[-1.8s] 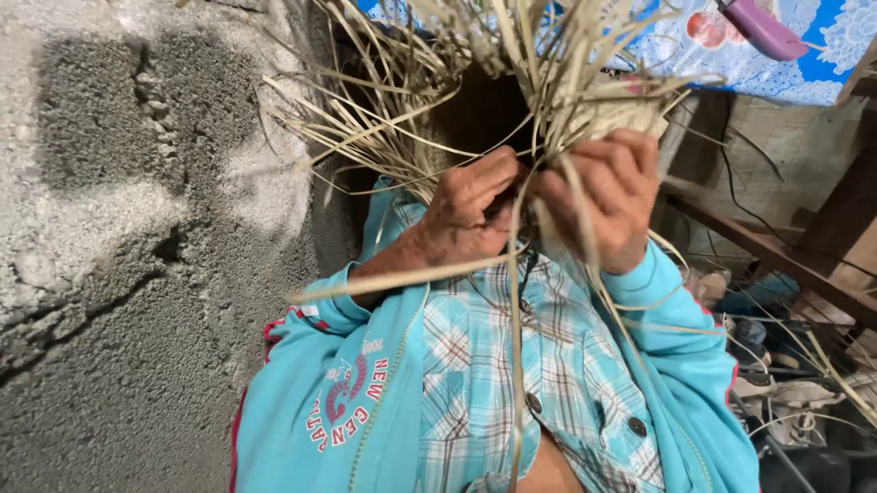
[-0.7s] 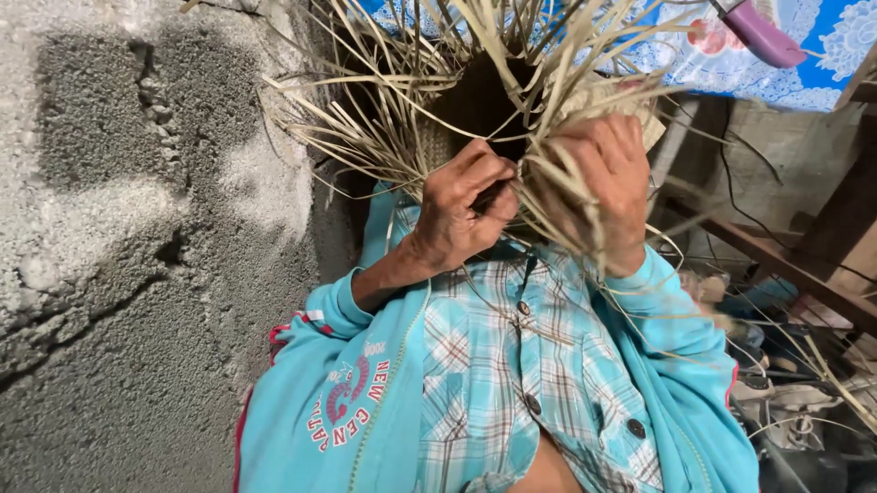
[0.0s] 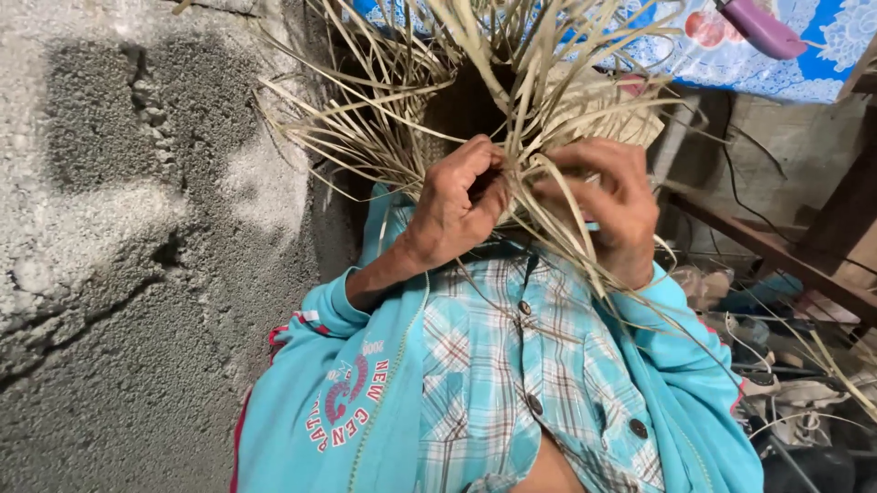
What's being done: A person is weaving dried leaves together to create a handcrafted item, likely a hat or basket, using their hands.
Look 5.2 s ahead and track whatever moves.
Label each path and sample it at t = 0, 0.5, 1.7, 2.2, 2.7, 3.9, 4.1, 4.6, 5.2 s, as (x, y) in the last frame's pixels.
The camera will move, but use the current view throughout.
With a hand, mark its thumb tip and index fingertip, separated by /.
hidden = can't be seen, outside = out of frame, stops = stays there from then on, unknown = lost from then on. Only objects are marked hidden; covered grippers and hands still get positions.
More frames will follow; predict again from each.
left hand: (514, 164)/(517, 172) (512, 174)/(509, 179) (505, 197)/(516, 195) (511, 179)/(519, 183) (508, 175)/(518, 186) (519, 168)/(530, 187) (526, 180)/(532, 194) (523, 181)/(537, 187) (530, 185)/(546, 180)
right hand: (541, 195)/(538, 185) (525, 197)/(563, 169) (525, 192)/(529, 194) (529, 191)/(531, 176) (517, 197)/(525, 179) (537, 207)/(543, 197) (537, 206)/(549, 200) (565, 197)/(564, 201) (542, 221)/(545, 200)

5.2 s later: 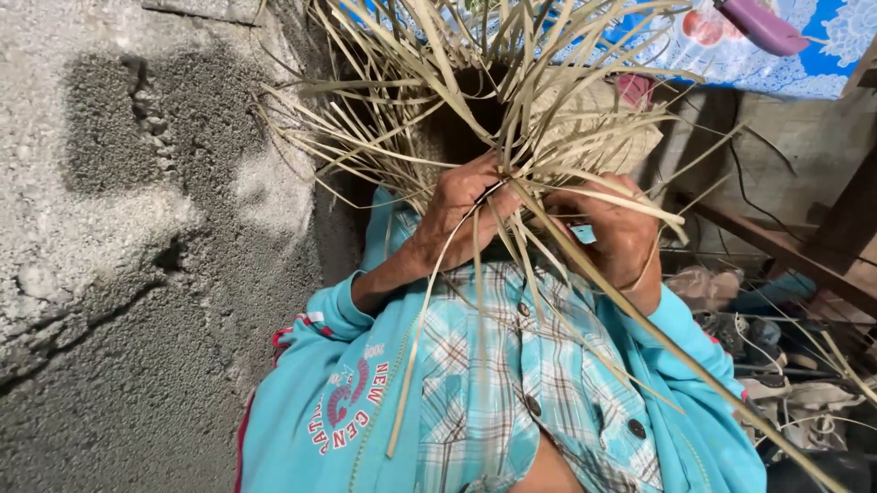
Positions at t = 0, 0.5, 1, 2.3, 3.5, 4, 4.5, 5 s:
woven dried-leaf basket with loose strands: (528, 133) (527, 134) (529, 132) (522, 128) (511, 115) (511, 114) (513, 115) (518, 119)
left hand: (525, 186)/(541, 181) (526, 190)/(528, 199) (516, 185)/(514, 194) (525, 172)/(529, 182) (517, 164)/(511, 173) (516, 166)/(516, 169) (517, 173)/(522, 175) (525, 176)/(527, 171)
right hand: (539, 221)/(542, 201) (568, 202)/(560, 184) (548, 196)/(548, 189) (543, 230)/(542, 213) (545, 146)/(550, 139) (526, 151)/(544, 144) (526, 193)/(537, 179) (541, 204)/(542, 164)

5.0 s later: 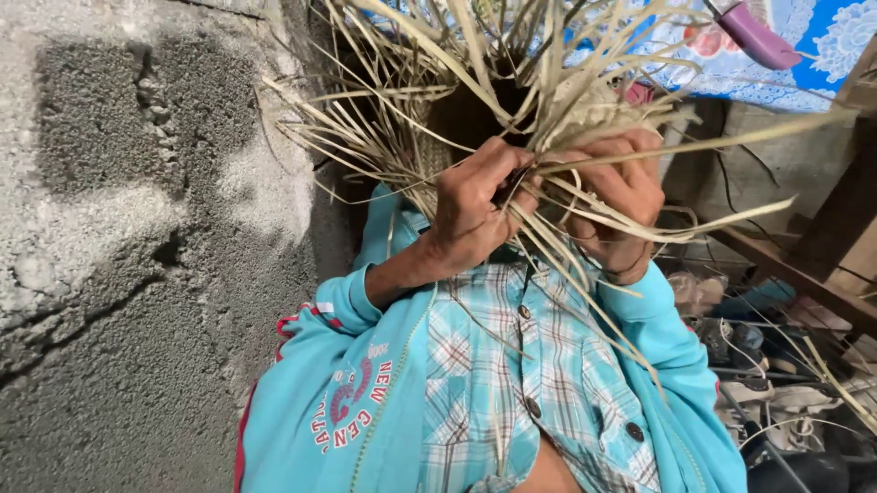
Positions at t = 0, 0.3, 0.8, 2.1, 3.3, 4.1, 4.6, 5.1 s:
woven dried-leaf basket with loose strands: (530, 118) (530, 117) (527, 114) (486, 131) (474, 135) (504, 119) (560, 129) (571, 135)
left hand: (535, 175)/(538, 170) (528, 175)/(539, 166) (520, 163)/(532, 151) (469, 199)/(463, 189) (361, 135)/(306, 112) (435, 151)/(437, 173) (501, 155)/(480, 171) (505, 190)/(498, 180)
right hand: (550, 203)/(551, 164) (551, 185)/(544, 146) (535, 183)/(553, 181) (482, 181)/(492, 165) (484, 186)/(469, 176) (541, 270)/(518, 236) unknown

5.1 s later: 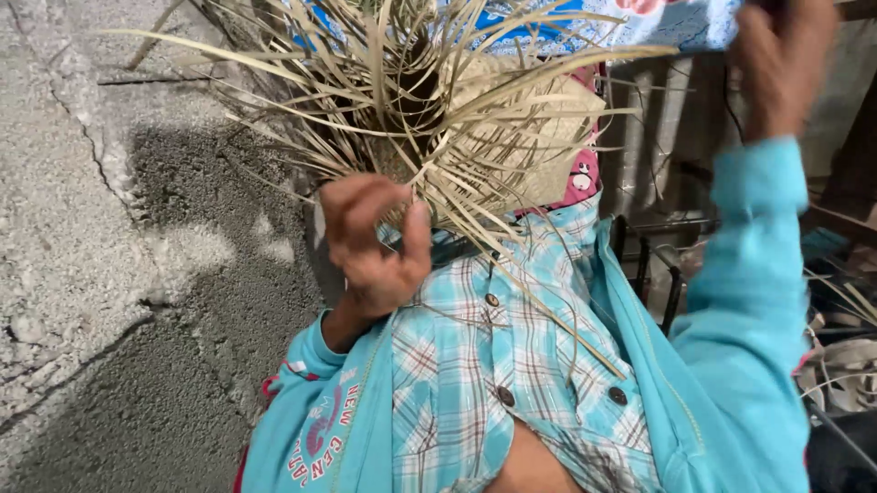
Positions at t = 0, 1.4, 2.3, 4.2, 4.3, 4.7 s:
woven dried-leaf basket with loose strands: (466, 137) (459, 128) (447, 140) (444, 124) (444, 121) (405, 122)
knife with purple handle: hidden (524, 224) hidden hidden outside outside
left hand: (417, 200)/(404, 192) (510, 207)/(498, 217) (411, 168)/(395, 196) (383, 168)/(431, 166) (392, 177)/(400, 179) (396, 193)/(402, 174)

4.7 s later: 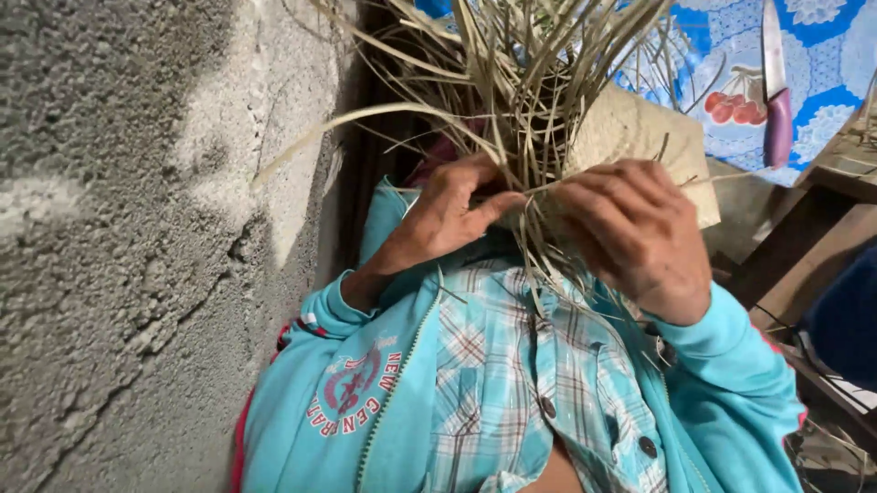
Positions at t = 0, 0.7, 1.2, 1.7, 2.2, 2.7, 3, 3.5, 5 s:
woven dried-leaf basket with loose strands: (582, 144) (581, 178) (584, 182) (599, 187) (628, 189) (647, 187) (651, 179) (626, 166) (651, 178)
left hand: (526, 201)/(531, 183) (496, 207)/(501, 204) (491, 220)/(499, 213) (521, 244)/(532, 236) (556, 240)/(559, 235) (569, 237)/(573, 229) (580, 246)/(581, 237) (578, 234)/(584, 227) (584, 219)/(586, 206)
right hand: (550, 217)/(557, 192) (520, 257)/(515, 249) (531, 261)/(523, 252) (588, 270)/(563, 265) (575, 297)/(581, 274) (595, 290)/(594, 273) (609, 225)/(615, 198) (613, 211)/(621, 206) (585, 257)/(584, 250)

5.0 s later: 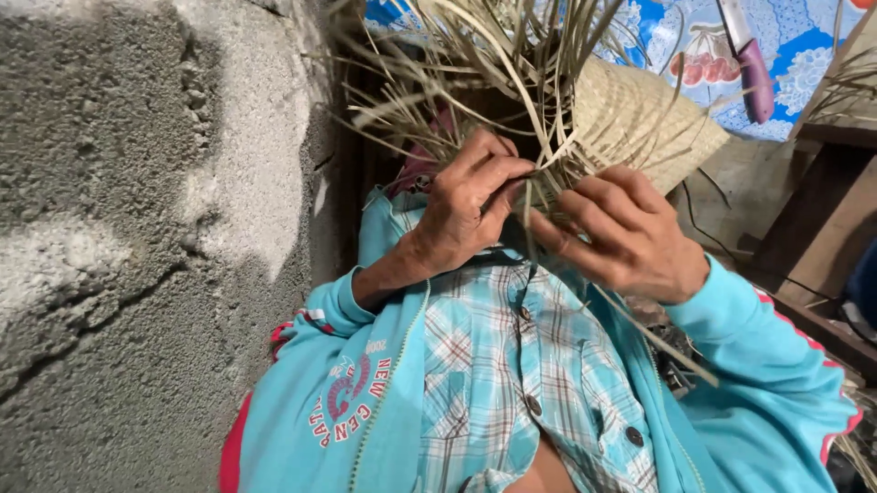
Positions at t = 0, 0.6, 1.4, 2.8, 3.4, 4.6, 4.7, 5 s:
woven dried-leaf basket with loose strands: (589, 130) (574, 121) (523, 144) (519, 134) (533, 145) (543, 143) (540, 143) (536, 144)
left hand: (531, 182)/(532, 169) (533, 197)/(527, 182) (504, 202)/(493, 214) (499, 193)/(494, 192) (494, 193)/(499, 194) (514, 184)/(508, 192) (524, 194)/(519, 197) (516, 188)/(513, 192)
right hand: (542, 223)/(536, 213) (543, 182)/(555, 170) (577, 166)/(582, 166) (516, 169)/(507, 172) (512, 216)/(508, 204) (535, 223)/(537, 220) (549, 200)/(544, 206) (594, 187)/(571, 207)

